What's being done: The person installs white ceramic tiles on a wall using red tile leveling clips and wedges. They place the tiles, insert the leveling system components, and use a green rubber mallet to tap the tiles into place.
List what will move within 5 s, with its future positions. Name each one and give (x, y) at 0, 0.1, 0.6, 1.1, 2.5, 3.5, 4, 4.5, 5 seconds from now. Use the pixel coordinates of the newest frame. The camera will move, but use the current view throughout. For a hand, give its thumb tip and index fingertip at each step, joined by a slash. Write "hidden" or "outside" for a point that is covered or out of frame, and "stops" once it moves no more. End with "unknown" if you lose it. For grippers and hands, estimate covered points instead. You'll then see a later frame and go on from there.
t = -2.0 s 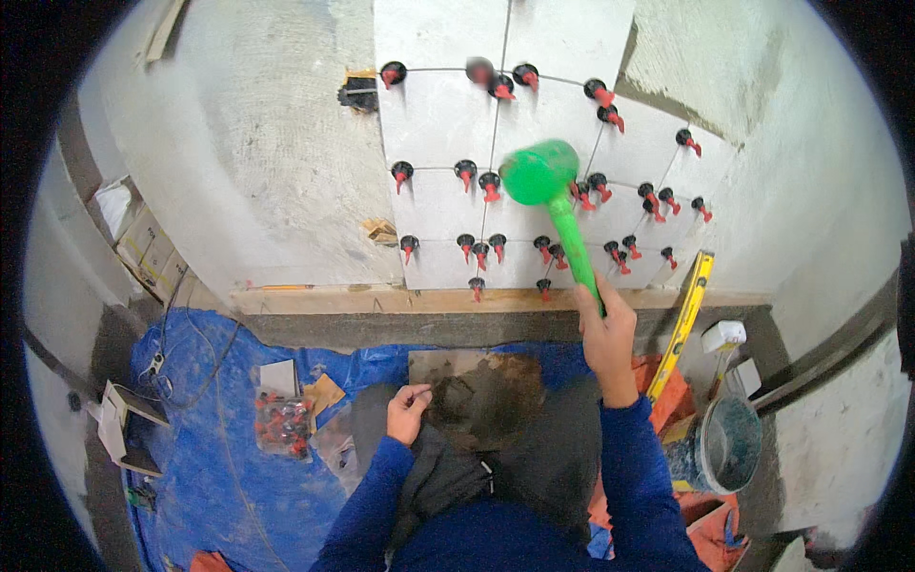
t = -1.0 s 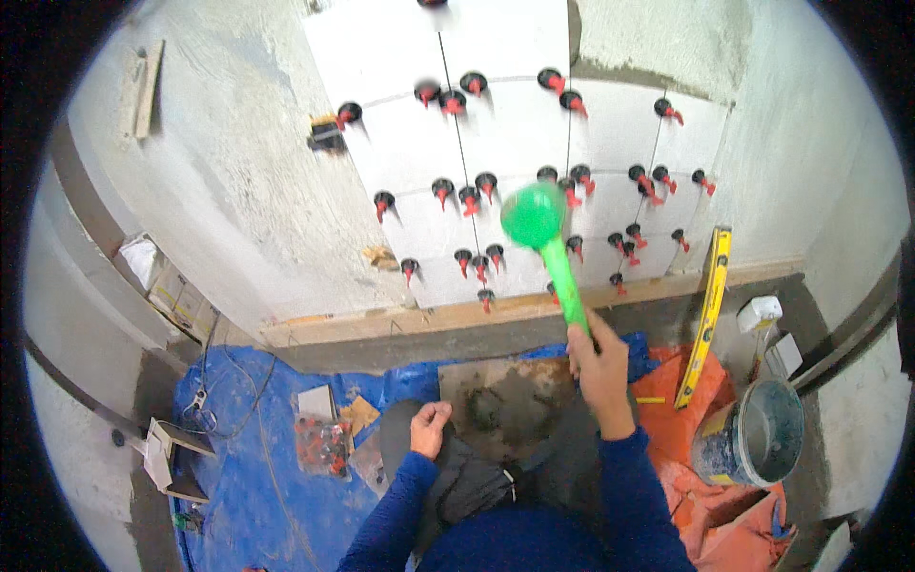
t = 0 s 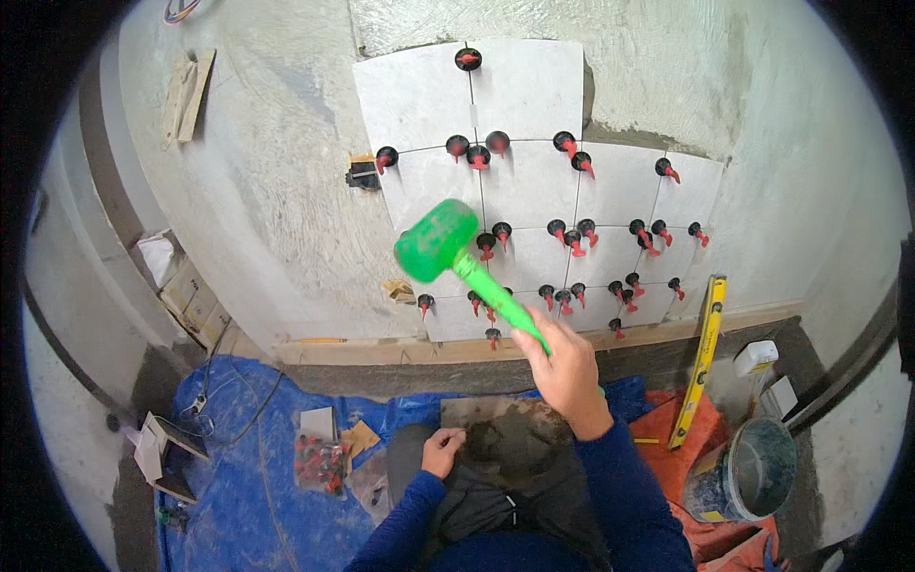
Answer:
green rubber mallet: (479, 279) (489, 251) (572, 331) (591, 432) (592, 424) (594, 422) (623, 428) (599, 448) (598, 439)
left hand: (461, 435)/(461, 434) (458, 434)/(459, 433) (450, 432)/(452, 431) (452, 366)/(453, 379) (489, 216)/(460, 210) (479, 268)/(484, 220) (298, 202)/(274, 180) (313, 211)/(286, 184) unknown
right hand: (523, 338)/(530, 315) (521, 305)/(531, 288) (575, 394)/(577, 379) (603, 475)/(606, 466) (601, 471)/(607, 460) (598, 468)/(603, 455) (624, 468)/(634, 467) (599, 479)/(622, 476) (599, 474)/(616, 469)

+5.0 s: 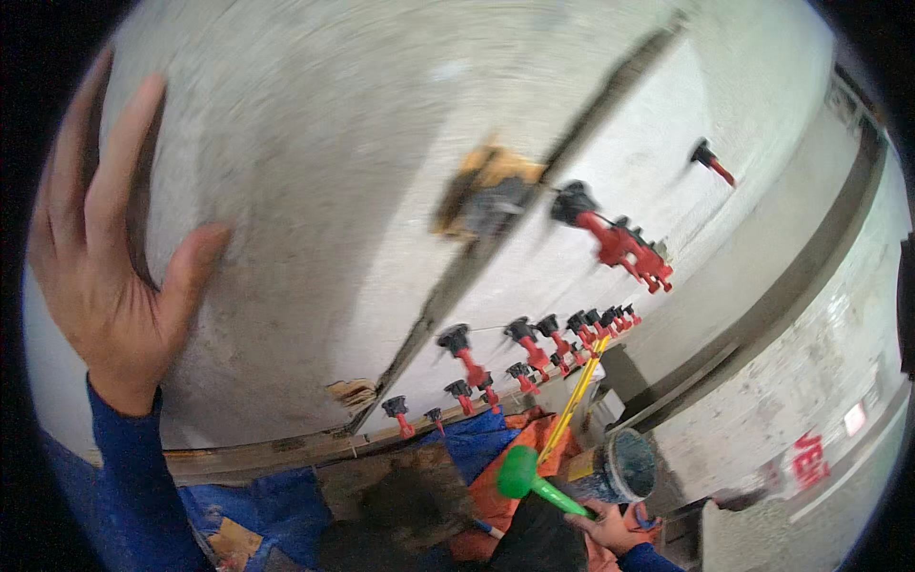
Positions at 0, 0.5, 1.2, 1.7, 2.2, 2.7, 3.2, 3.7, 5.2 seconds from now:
green rubber mallet: (546, 490) (566, 367) (597, 445) (554, 466) (557, 462) (558, 460) (567, 463) (610, 459) hidden
right hand: (568, 518)/(572, 508) (621, 410)/(629, 392) (627, 409)/(634, 409) (584, 429)/(600, 428) (584, 430)/(596, 424) (587, 423)/(592, 423) (598, 435)/(599, 428) (627, 423)/(627, 424) (531, 443)/(538, 428)

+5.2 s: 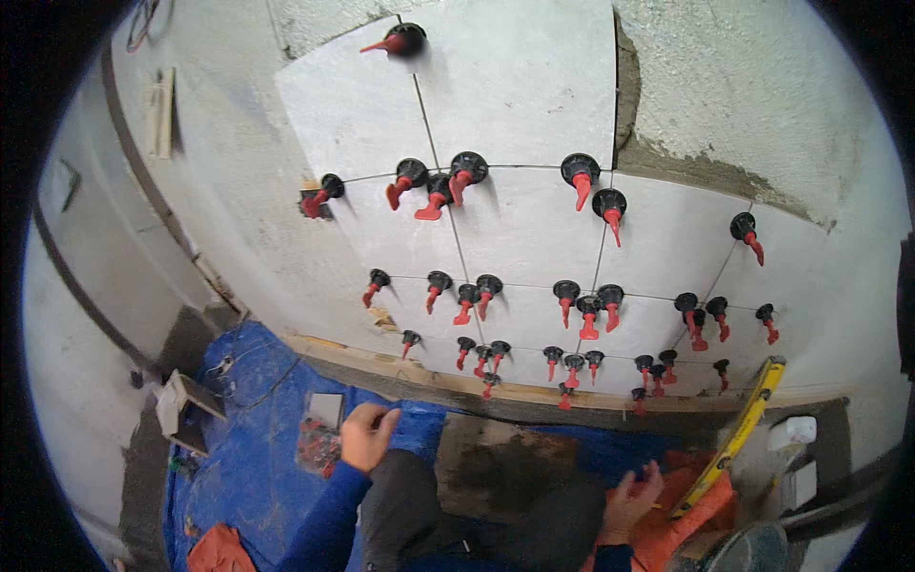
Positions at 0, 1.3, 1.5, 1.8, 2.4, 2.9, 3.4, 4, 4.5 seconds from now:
left hand: (394, 414)/(386, 415) (342, 292)/(302, 256) (354, 298)/(315, 259) (343, 307)/(307, 271) (330, 316)/(307, 287) (325, 320)/(315, 292) (311, 306)/(309, 285) (309, 298)/(302, 279) (310, 237)/(290, 219)

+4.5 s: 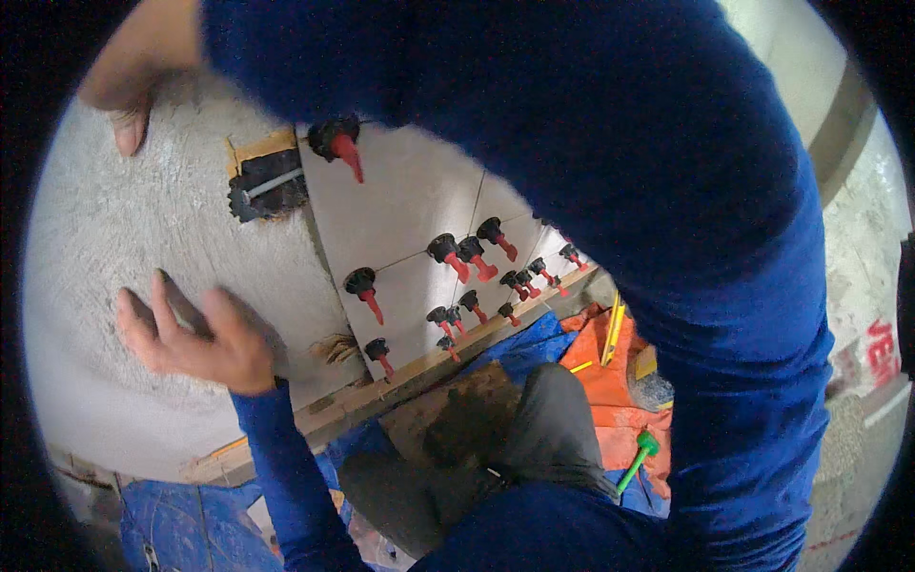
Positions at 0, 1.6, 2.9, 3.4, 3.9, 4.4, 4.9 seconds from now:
yellow spirit level: (615, 326) (615, 326) (615, 326) (624, 276) (623, 278) (702, 270) (745, 232)
right hand: (119, 288)/(87, 235) (499, 328)/(512, 301) (516, 354)/(515, 359) (607, 308)/(630, 293) (607, 302)/(622, 287) (673, 291)/(684, 280) (656, 275)/(662, 247)

